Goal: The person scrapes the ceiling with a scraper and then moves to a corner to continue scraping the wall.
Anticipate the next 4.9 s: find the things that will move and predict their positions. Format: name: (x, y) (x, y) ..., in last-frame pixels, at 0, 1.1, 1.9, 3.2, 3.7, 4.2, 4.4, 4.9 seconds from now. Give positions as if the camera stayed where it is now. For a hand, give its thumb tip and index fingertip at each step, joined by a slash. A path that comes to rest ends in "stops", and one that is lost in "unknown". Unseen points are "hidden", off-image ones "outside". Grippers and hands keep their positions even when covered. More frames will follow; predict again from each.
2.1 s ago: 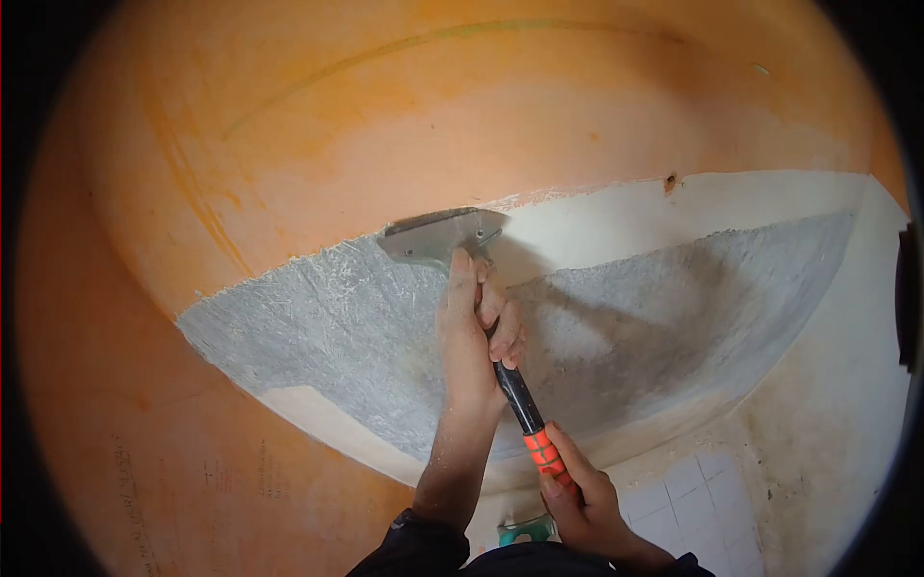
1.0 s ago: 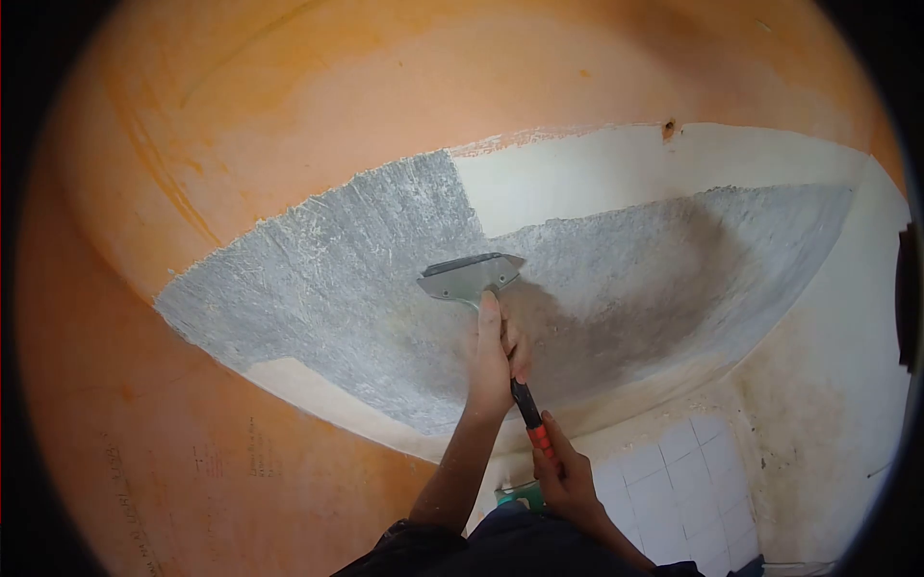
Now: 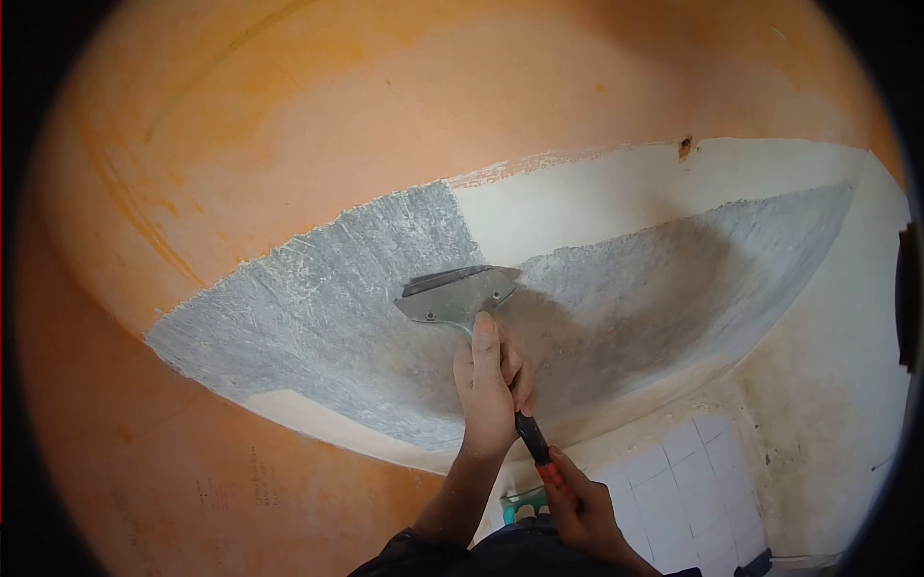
metal scraper with black and orange handle: (505, 384) (498, 360) (490, 350) (478, 330) (479, 326) (504, 383) (512, 381) (512, 381)
left hand: (478, 320)/(505, 353) (469, 304)/(499, 339) (453, 288)/(489, 315) (434, 263)/(479, 284) (434, 256)/(476, 277) (477, 328)/(507, 346) (483, 325)/(514, 346) (486, 329)/(511, 355)
right hand: (547, 491)/(550, 451) (552, 488)/(554, 440) (546, 491)/(548, 436) (546, 494)/(550, 429) (545, 493)/(546, 427) (538, 489)/(544, 447) (548, 486)/(551, 446) (555, 493)/(556, 450)

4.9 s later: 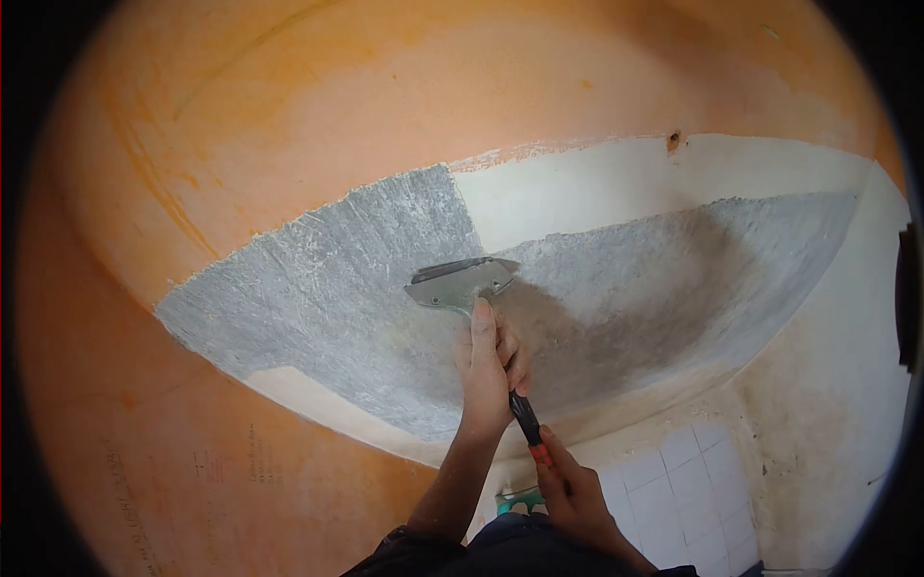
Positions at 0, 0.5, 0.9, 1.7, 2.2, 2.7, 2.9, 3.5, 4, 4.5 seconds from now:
metal scraper with black and orange handle: (502, 359) (501, 357) (498, 346) (496, 343) (495, 344) (493, 338) (489, 330) (486, 326) (482, 319) (477, 308)
left hand: (478, 305)/(501, 332) (477, 295)/(499, 334) (470, 283)/(494, 320) (467, 278)/(495, 315) (464, 275)/(489, 319) (458, 269)/(491, 296) (454, 260)/(488, 287) (451, 254)/(483, 282) (438, 239)/(477, 265) (436, 237)/(471, 266)
right hand: (542, 475)/(544, 432) (544, 475)/(545, 432) (543, 470)/(543, 425) (543, 464)/(544, 419) (546, 466)/(546, 418) (543, 464)/(544, 414) (543, 461)/(544, 411) (542, 465)/(542, 412) (542, 461)/(540, 402) (541, 465)/(538, 403)

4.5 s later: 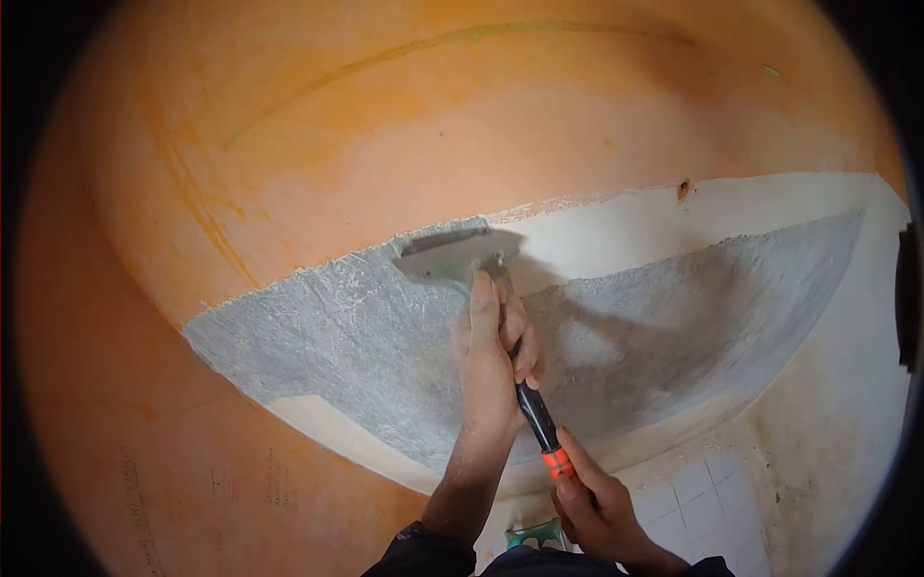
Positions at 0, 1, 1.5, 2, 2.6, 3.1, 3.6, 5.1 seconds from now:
metal scraper with black and orange handle: (510, 346) (510, 351) (510, 338) (509, 337) (518, 394) (521, 390) (514, 390) (512, 384)
left hand: (476, 283)/(506, 309) (482, 287)/(511, 313) (480, 276)/(509, 301) (477, 272)/(508, 300) (502, 346)/(521, 373) (488, 373)/(495, 357) (479, 368)/(424, 333) (484, 370)/(420, 335)
right hand: (563, 487)/(560, 432) (553, 486)/(557, 433) (556, 480)/(557, 425) (556, 478)/(558, 426) (541, 504)/(557, 468) (539, 485)/(551, 449) stops

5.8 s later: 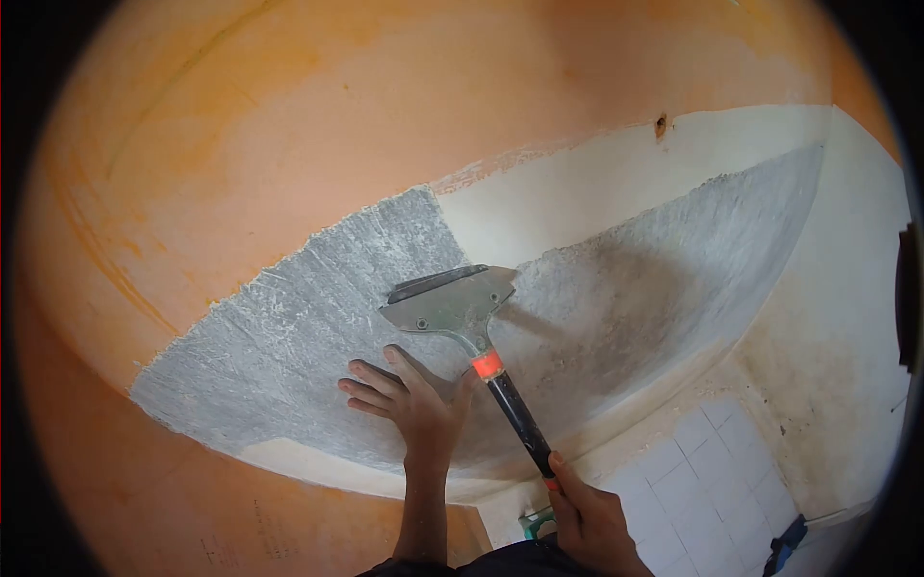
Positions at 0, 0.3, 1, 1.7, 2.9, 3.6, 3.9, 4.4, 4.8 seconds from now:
metal scraper with black and orange handle: (497, 381) (499, 387) (476, 373) (479, 372) (485, 382) (509, 394) (515, 385) (520, 380) (544, 369)
right hand: (557, 491)/(555, 453) (556, 494)/(551, 458) (540, 489)/(538, 449) (544, 490)/(537, 451) (547, 496)/(544, 463) (550, 488)/(555, 454) (561, 481)/(562, 447) (581, 492)/(574, 447) (599, 467)/(572, 473)

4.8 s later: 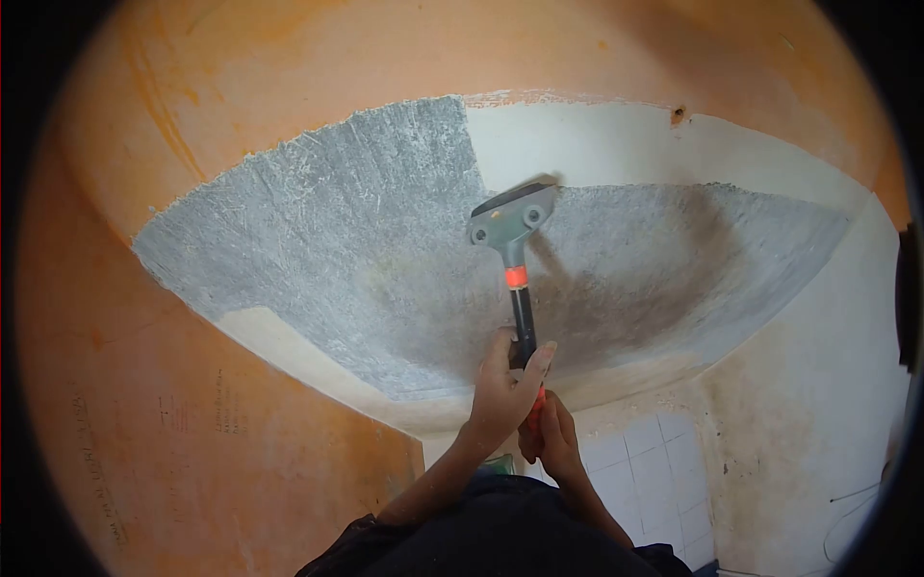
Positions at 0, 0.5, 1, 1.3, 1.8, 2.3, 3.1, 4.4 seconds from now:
metal scraper with black and orange handle: (520, 293) (529, 277) (533, 288) (533, 289) (531, 284) (530, 279) (528, 272) (527, 254)
left hand: (544, 350)/(532, 349) (538, 336)/(551, 337) (537, 339)/(551, 354) (537, 338)/(553, 355) (537, 335)/(552, 357) (537, 332)/(551, 355) (535, 327)/(553, 347) (535, 309)/(553, 337)
right hand: (545, 402)/(519, 402) (541, 379)/(531, 354) (541, 381)/(529, 370) (540, 388)/(527, 388) (543, 381)/(534, 363) (535, 388)/(530, 370) (536, 382)/(522, 378) (543, 368)/(532, 359)

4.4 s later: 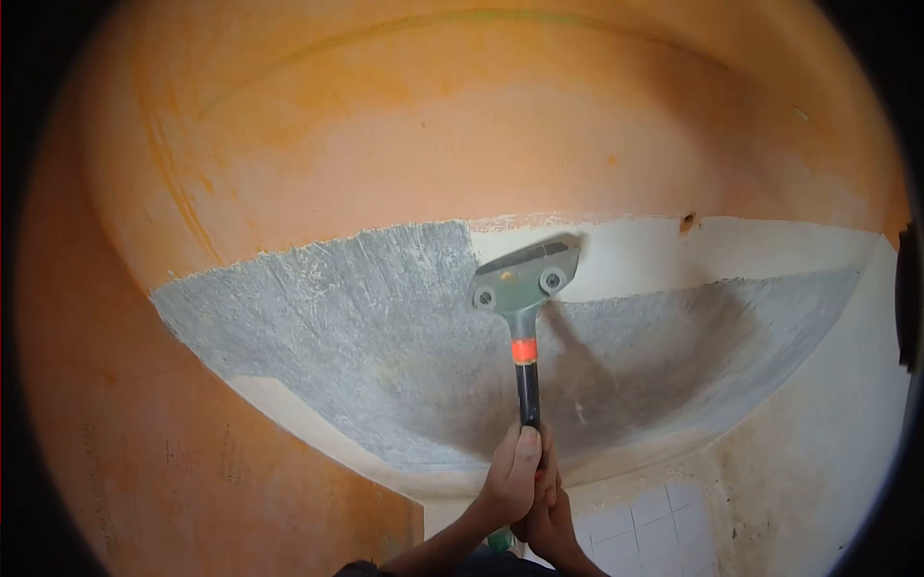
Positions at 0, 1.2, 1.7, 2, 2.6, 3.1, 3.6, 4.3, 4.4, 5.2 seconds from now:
metal scraper with black and orange handle: (527, 368) (527, 349) (527, 346) (509, 350) (490, 413) (485, 410) (484, 402) (478, 392) (478, 393) (472, 378)
left hand: (528, 426)/(545, 448) (528, 413)/(550, 437) (532, 421)/(550, 439) (517, 400)/(550, 403) (461, 366)/(498, 388) (455, 363)/(495, 384) (452, 357)/(492, 377) (445, 340)/(482, 363) (447, 341)/(485, 364) (440, 324)/(481, 350)
right hand: (534, 475)/(526, 461) (535, 477)/(529, 466) (532, 477)/(524, 465) (539, 477)/(526, 463) (504, 517)/(523, 485) (509, 522)/(514, 500) (516, 521)/(520, 495) (506, 523)/(520, 492) stops

